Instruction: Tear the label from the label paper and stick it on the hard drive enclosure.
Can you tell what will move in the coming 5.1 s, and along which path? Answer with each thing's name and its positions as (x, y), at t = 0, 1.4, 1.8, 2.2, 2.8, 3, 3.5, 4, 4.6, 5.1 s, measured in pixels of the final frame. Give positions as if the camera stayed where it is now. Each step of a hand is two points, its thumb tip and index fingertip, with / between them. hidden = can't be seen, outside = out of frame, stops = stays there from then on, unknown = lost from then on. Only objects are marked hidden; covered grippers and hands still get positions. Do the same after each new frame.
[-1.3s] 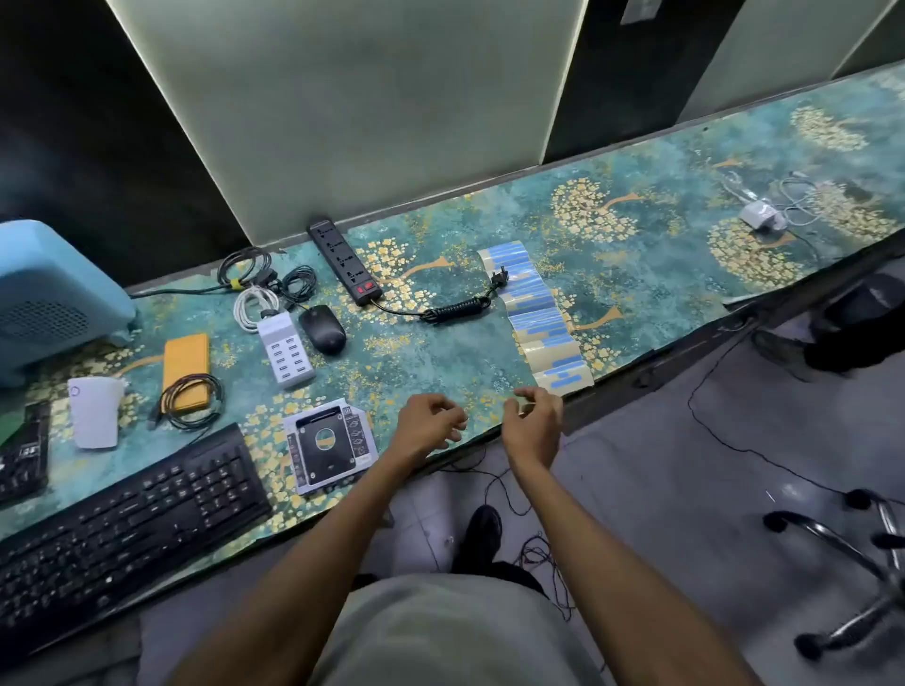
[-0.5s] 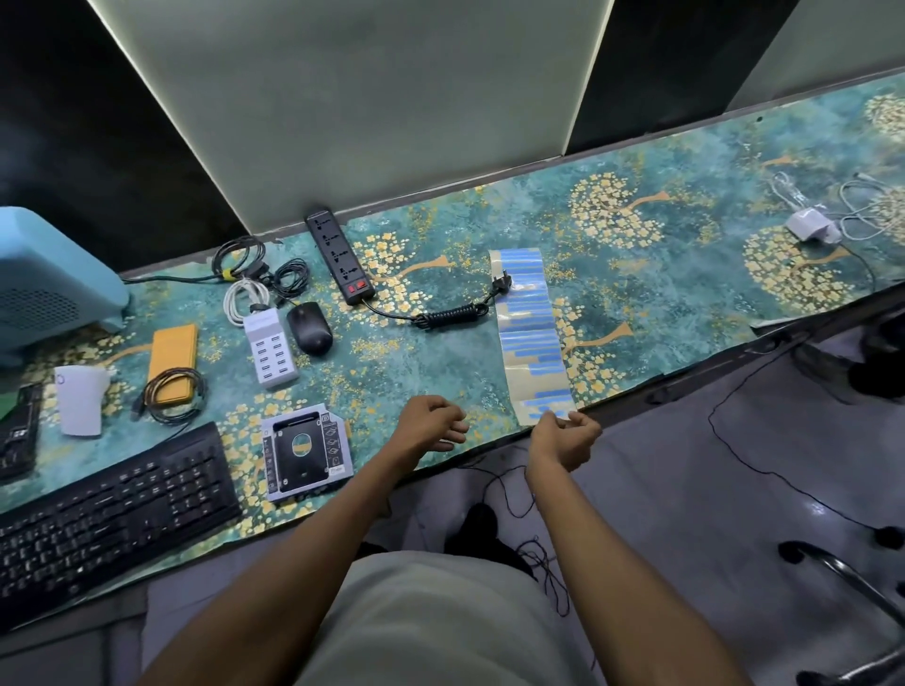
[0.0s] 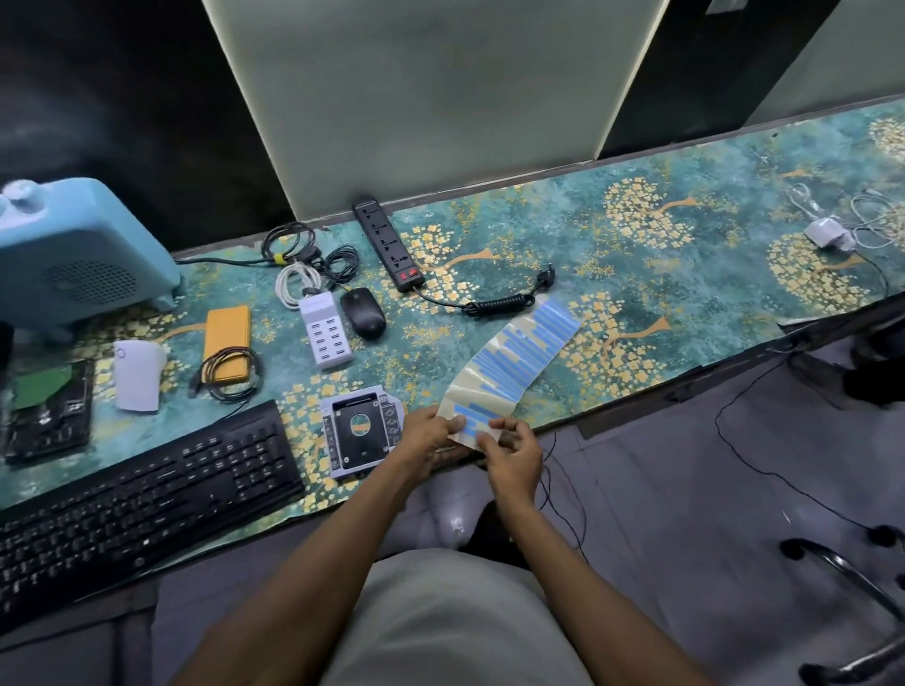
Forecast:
silver and black hard drive enclosure: (363, 431) (363, 431) (363, 431) (363, 431) (363, 431) (363, 431) (369, 420) (347, 389) (326, 393) (335, 386)
small blue label: hidden hidden hidden (488, 428) (512, 421) (483, 407) hidden hidden (356, 418) (367, 417)
left hand: (465, 424)/(467, 421) (471, 420)/(467, 412) (489, 420)/(486, 419) (483, 430)/(483, 429) (494, 412)/(484, 411) (457, 388)/(449, 403) (401, 412)/(316, 405) (382, 391)/(348, 391) (291, 395)/(344, 367) (308, 384)/(356, 360)
right hand: (479, 436)/(490, 430) (483, 426)/(488, 420) (484, 433)/(489, 420) (507, 435)/(504, 421) (508, 423)/(515, 425) (480, 414)/(488, 411) (403, 411)/(408, 414) (427, 409)/(424, 411) (363, 419)/(378, 417) (385, 415)/(410, 420)

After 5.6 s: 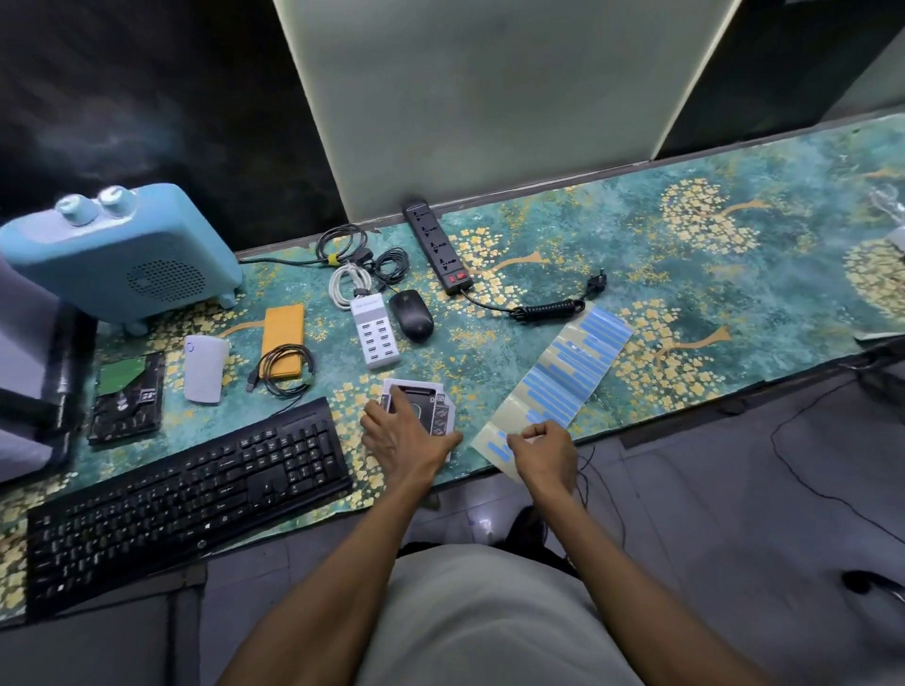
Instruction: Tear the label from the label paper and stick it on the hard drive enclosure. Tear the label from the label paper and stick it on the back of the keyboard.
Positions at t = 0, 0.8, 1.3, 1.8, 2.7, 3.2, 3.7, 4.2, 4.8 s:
sheet of blue labels: (557, 385) (566, 390) (570, 384) (587, 392) (572, 394) stops
black keyboard: (191, 502) (191, 502) (191, 502) (191, 502) (191, 502) (30, 564) outside outside outside
left hand: (463, 435)/(397, 398) (525, 433)/(494, 434) (532, 428)/(511, 425) (539, 433)/(523, 429) (479, 412)/(473, 409) (338, 448)/(325, 425) (246, 544)/(235, 431) (236, 519)/(218, 421) (243, 530)/(249, 437)
right hand: (511, 434)/(523, 437) (543, 465)/(537, 455) (526, 451)/(544, 451) (527, 457)/(539, 447) (498, 435)/(497, 433) (369, 434)/(362, 434) (291, 458)/(282, 460) (326, 435)/(319, 435) (356, 435)/(344, 433)

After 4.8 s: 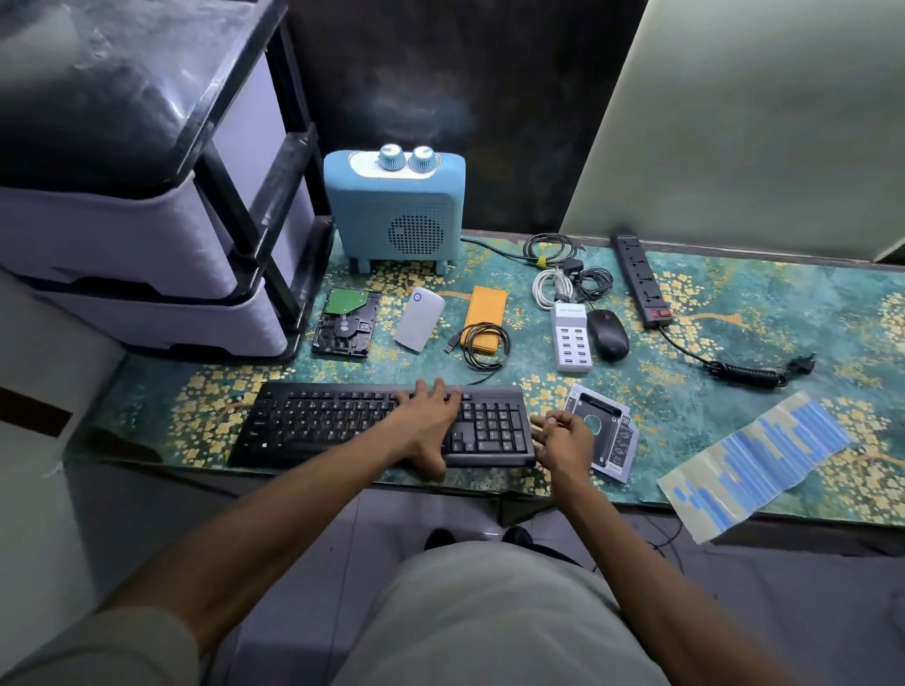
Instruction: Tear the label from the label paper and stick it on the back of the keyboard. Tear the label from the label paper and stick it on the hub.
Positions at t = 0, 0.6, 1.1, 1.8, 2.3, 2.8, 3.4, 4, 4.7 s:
black keyboard: (385, 424) (390, 406) (396, 401) (397, 399) (395, 393) (392, 385) (386, 427) (388, 429) (398, 418)
small blue label: hidden (468, 406) hidden hidden (499, 385) hidden hidden hidden hidden
left hand: (441, 473)/(452, 392) (433, 379)/(437, 375) (445, 372)/(462, 379) (452, 361)/(460, 368) (449, 360)/(459, 364) (439, 394)/(452, 392) (455, 489)/(459, 430) (529, 445)/(522, 428) (676, 475)/(674, 460)
right hand: (549, 426)/(542, 420) (470, 411)/(487, 412) (483, 401)/(511, 412) (502, 393)/(521, 400) (515, 412)/(535, 421) (544, 391)/(519, 409) (520, 444)/(525, 432) (565, 453)/(565, 443) (699, 500)/(715, 487)

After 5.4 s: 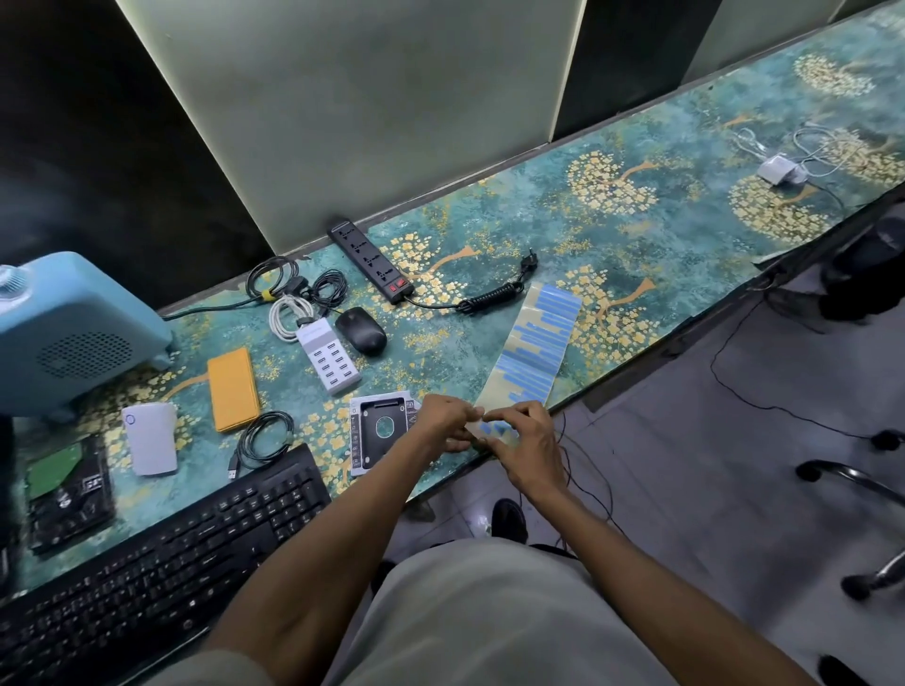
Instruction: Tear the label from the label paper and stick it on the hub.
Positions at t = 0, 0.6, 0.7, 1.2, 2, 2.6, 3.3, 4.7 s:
sheet of blue labels: (530, 358) (551, 366) (549, 365) (533, 350) stops
white USB hub: (328, 355) (328, 355) (328, 355) (328, 355) (328, 355) (328, 355) (327, 346) (305, 376)
small blue label: hidden (496, 421) hidden hidden hidden (356, 393) (390, 390) hidden
left hand: (484, 415)/(475, 419) (492, 408)/(483, 416) (490, 404)/(480, 415) (484, 397)/(481, 400) (387, 419)/(384, 420) (350, 382)/(345, 381) (339, 365)/(322, 357) (286, 362)/(289, 368)
right hand: (482, 437)/(487, 419) (489, 428)/(496, 418) (492, 421)/(495, 415) (500, 403)/(494, 402) (401, 417)/(394, 418) (362, 388)/(363, 385) (393, 391)/(394, 386) (317, 390)/(316, 386)

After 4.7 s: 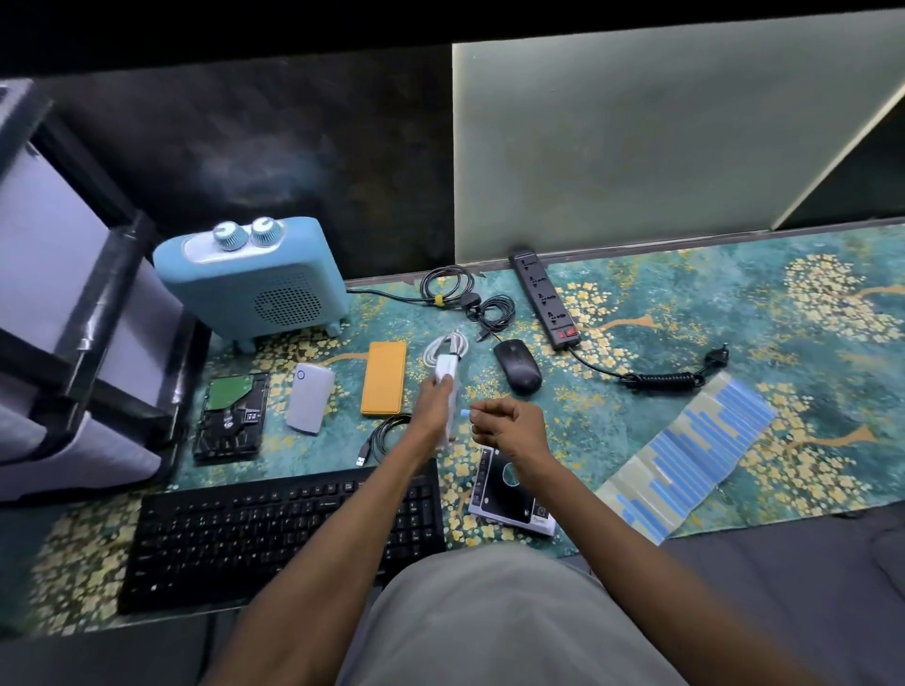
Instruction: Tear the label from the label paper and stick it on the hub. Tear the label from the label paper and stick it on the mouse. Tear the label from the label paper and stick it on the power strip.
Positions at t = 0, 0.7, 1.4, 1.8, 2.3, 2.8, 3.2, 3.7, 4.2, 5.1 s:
sheet of blue labels: (689, 458) (689, 458) (689, 458) (689, 458) (689, 458) (689, 458) (679, 462) (696, 457) (706, 461) (728, 483)
white USB hub: (447, 389) (473, 384) stops
black mouse: (518, 365) (520, 365) (520, 367) (528, 392) (534, 387) (572, 419) stops
small blue label: (465, 413) (556, 423) (564, 396) (534, 394) (539, 398) hidden hidden hidden hidden hidden
left hand: (447, 376)/(442, 380) (512, 368)/(489, 336) (513, 368)/(522, 345) (525, 379)/(538, 370) (538, 372)/(538, 362) (599, 422)/(558, 400) (624, 427)/(607, 422) (637, 478)/(616, 472) (638, 496)/(635, 493) (646, 485)/(636, 484)
right hand: (472, 417)/(472, 414) (561, 429)/(561, 428) (567, 402)/(568, 404) (538, 401)/(548, 402) (557, 415)/(576, 426) (623, 458)/(627, 467) (644, 504)/(686, 516) (657, 522)/(676, 525) (636, 508)/(659, 508) (644, 513)/(659, 510)

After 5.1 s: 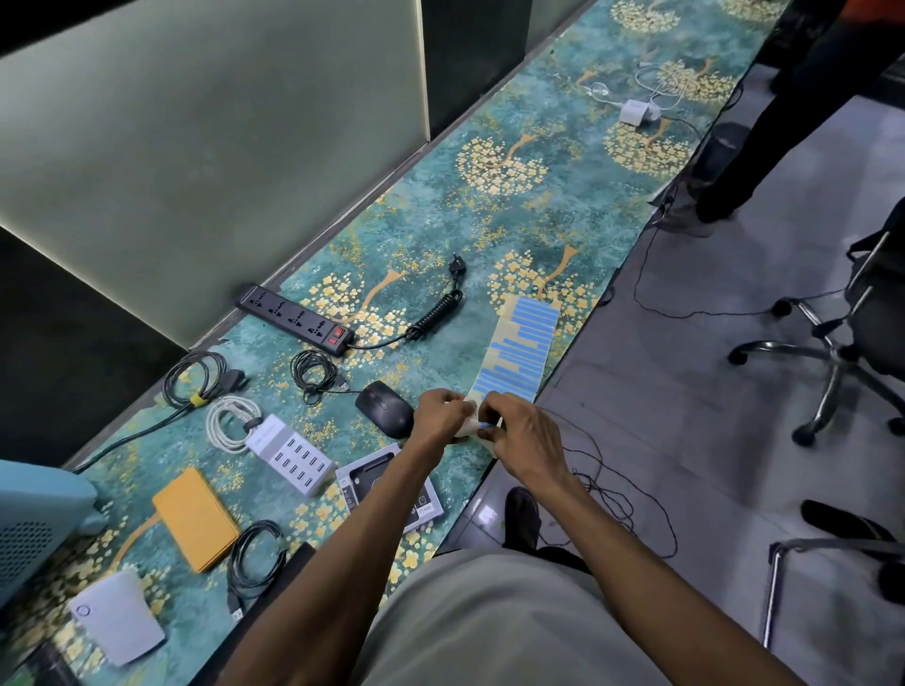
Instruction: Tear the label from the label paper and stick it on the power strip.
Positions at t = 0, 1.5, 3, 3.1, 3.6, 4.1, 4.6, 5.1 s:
sheet of blue labels: (512, 361) (492, 354) (492, 354) (492, 354) (492, 354) (492, 354) (492, 354) (499, 359)
black power strip: (296, 320) (275, 306) (372, 273) (358, 268) (319, 301) (309, 304) stops
small blue label: (485, 424) hidden (385, 302) (374, 296) hidden hidden hidden hidden
left hand: (472, 406)/(468, 410) (336, 323)/(316, 318) (383, 340)/(386, 299) (378, 335)/(381, 297) (343, 291)/(343, 306) (353, 342)/(315, 335) (416, 357)/(412, 349) (475, 378)/(450, 360)
right hand: (482, 430)/(487, 420) (418, 339)/(417, 339) (395, 309)/(427, 310) (413, 323)/(438, 319) (405, 366)/(409, 331) (410, 356)/(434, 324) (438, 333)/(434, 315) (514, 358)/(538, 351)

